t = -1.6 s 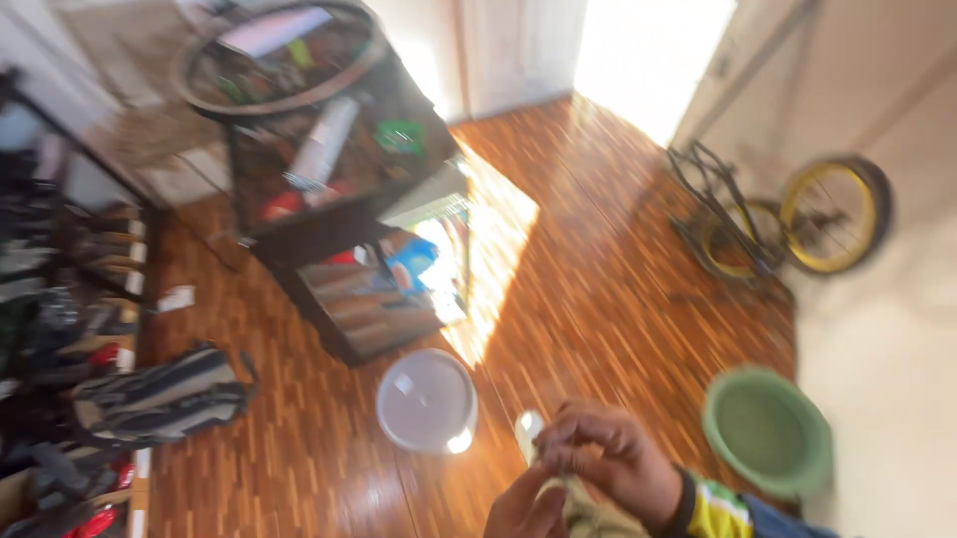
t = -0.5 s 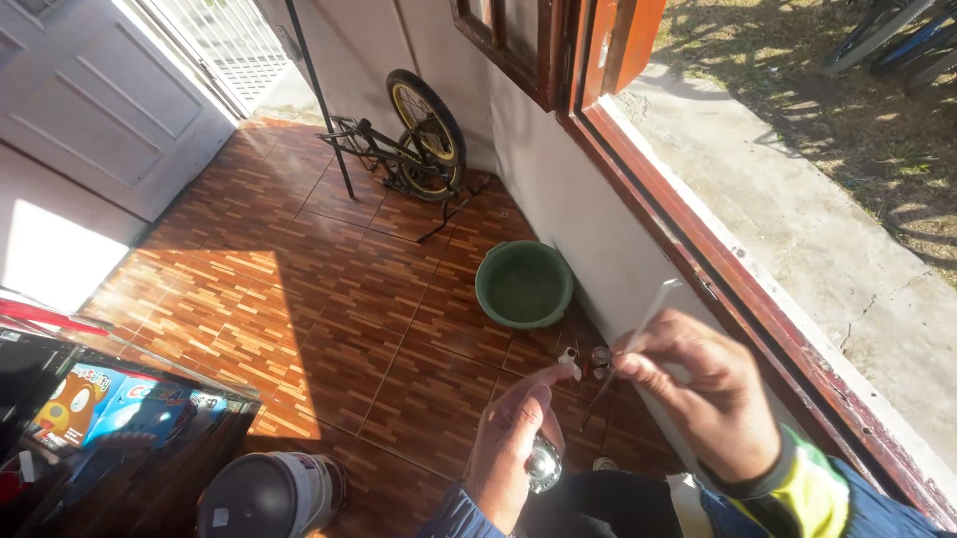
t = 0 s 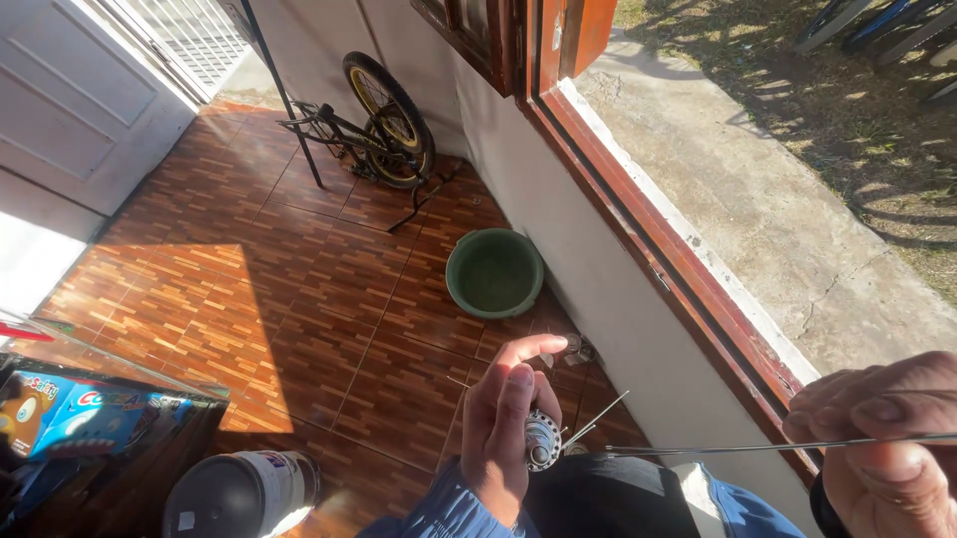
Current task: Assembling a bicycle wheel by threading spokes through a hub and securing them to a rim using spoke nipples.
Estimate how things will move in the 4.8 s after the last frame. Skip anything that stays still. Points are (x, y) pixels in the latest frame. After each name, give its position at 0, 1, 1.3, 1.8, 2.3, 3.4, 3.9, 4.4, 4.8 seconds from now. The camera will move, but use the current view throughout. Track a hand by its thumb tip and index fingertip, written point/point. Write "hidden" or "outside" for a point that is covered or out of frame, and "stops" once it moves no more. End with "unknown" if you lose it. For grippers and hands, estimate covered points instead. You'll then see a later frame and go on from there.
silver bicycle wheel hub: (538, 439) (524, 481) (523, 485) (530, 477) (523, 467) (517, 482) (519, 495) stops
handful of steel spokes: (792, 445) outside outside outside (573, 518) outside outside outside outside
left hand: (519, 368)/(564, 344) (534, 423)/(583, 385) (534, 416)/(587, 389) (541, 421)/(581, 390) (520, 410)/(560, 386) (526, 421)/(574, 414) (533, 434)/(578, 436) (532, 437)/(558, 442) (527, 444)/(553, 438)
right hand: (894, 431)/(870, 413) outside outside outside/(574, 529) (542, 521)/(553, 508) outside outside outside outside

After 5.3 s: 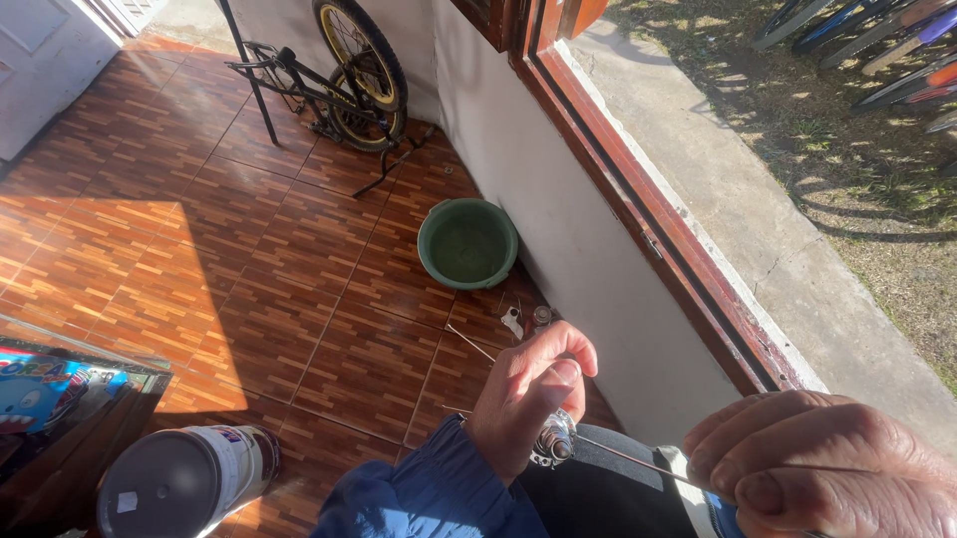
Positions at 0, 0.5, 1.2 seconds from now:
handful of steel spokes: (680, 477) (632, 492) hidden
left hand: (568, 384)/(588, 379) (560, 380)/(588, 367) (543, 372)/(581, 361)
right hand: (735, 490)/(745, 499) (626, 492)/(629, 504) (649, 465)/(653, 378)

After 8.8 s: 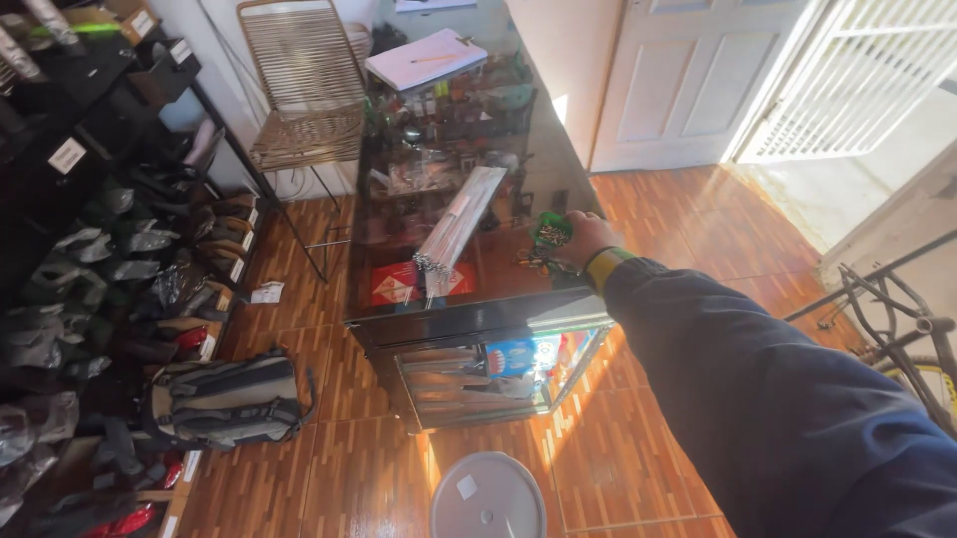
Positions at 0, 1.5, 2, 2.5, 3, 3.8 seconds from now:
small green tub of spoke nipples: (555, 242) outside outside hidden hidden hidden
right hand: (557, 259)/(566, 220) outside outside outside outside outside

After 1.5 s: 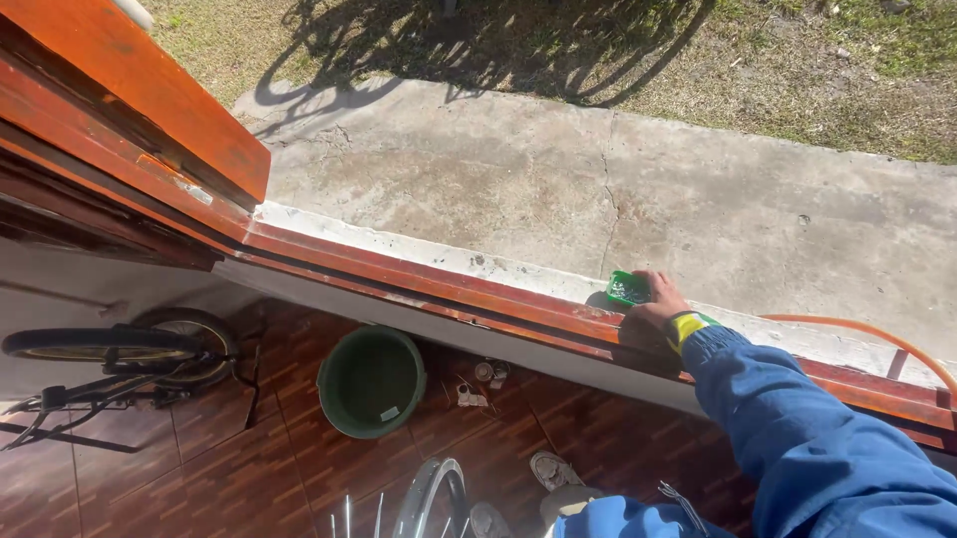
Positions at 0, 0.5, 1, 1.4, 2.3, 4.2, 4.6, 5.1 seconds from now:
silver bicycle wheel hub: hidden hidden outside outside outside (354, 516) outside outside
small green tub of spoke nipples: (628, 288) (638, 298) (622, 329) stops
right hand: (620, 311)/(633, 273) (654, 316)/(637, 279) (587, 400)/(557, 366) outside outside (390, 527)/(343, 496) outside outside/(343, 524)

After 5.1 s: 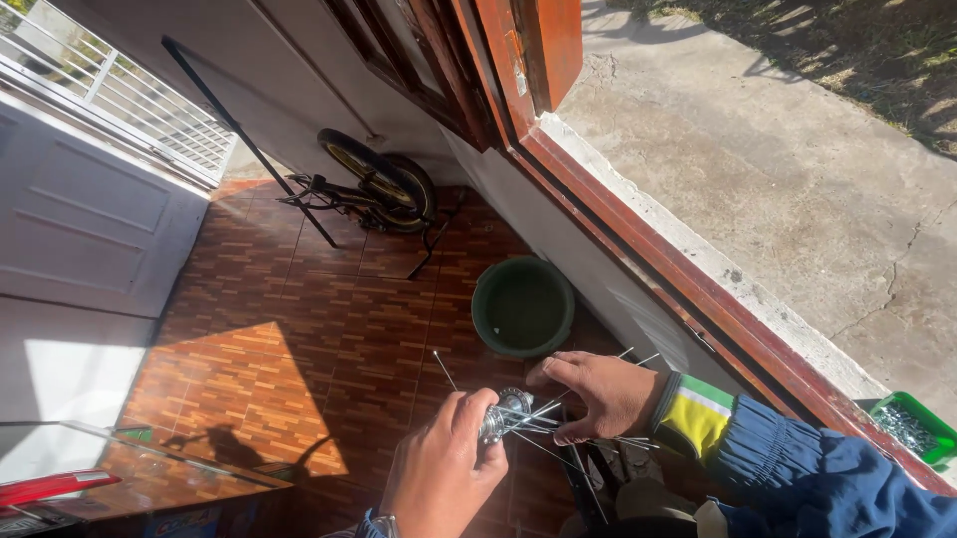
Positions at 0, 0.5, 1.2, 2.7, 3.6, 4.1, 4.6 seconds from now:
silver bicycle wheel hub: (502, 414) (477, 403) (477, 424) (429, 421) (464, 379) stops
left hand: (486, 449)/(488, 396) (472, 427)/(456, 386) (471, 437)/(447, 429) (425, 441)/(412, 410) (452, 400)/(448, 366) (453, 400)/(452, 359) (446, 415)/(444, 361)
right hand: (568, 442)/(535, 388) (534, 422)/(533, 381) (508, 435)/(497, 408) (461, 430)/(442, 404) (502, 409)/(487, 364) (495, 403)/(499, 375) (532, 376)/(513, 355)

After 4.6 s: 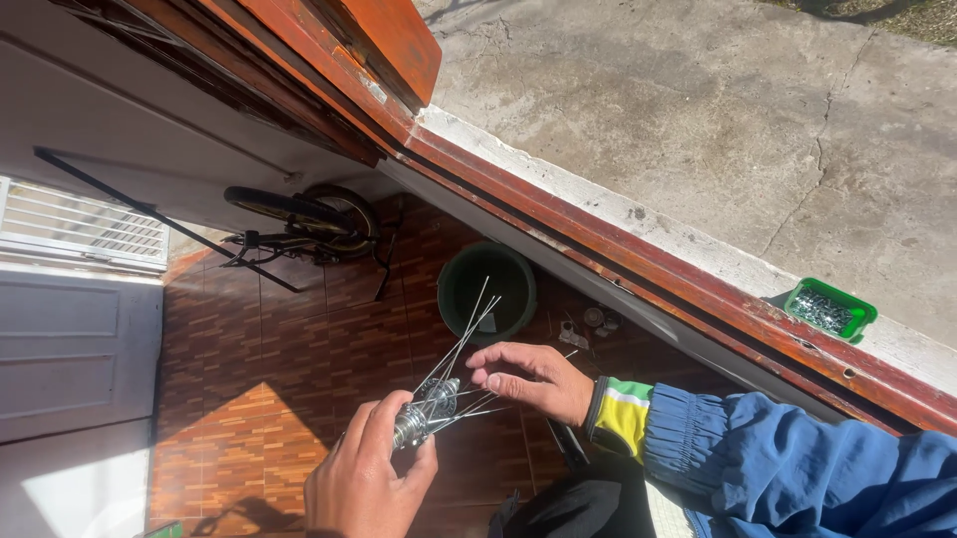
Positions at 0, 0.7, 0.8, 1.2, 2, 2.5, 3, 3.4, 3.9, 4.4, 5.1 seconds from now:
silver bicycle wheel hub: (425, 412) (429, 417) (430, 416) (443, 428) (443, 428) (451, 441) (452, 440) (451, 443) (456, 441) (453, 430) (468, 408)
left hand: (417, 449)/(401, 395) (428, 458)/(412, 408) (426, 458)/(411, 407) (434, 467)/(421, 409) (429, 471)/(423, 410) (437, 476)/(430, 418) (439, 479)/(434, 422) (440, 479)/(438, 423) (439, 476)/(444, 421) (424, 460)/(440, 404) (442, 424)/(453, 391)
right hand: (491, 387)/(469, 369) (504, 344)/(509, 376) (528, 366)/(543, 390) (457, 360)/(466, 394) (473, 436)/(457, 398) (497, 424)/(477, 406) (513, 386)/(478, 362) (522, 382)/(503, 364) (510, 416)/(495, 399) (528, 423)/(517, 405) (530, 393)/(522, 385)

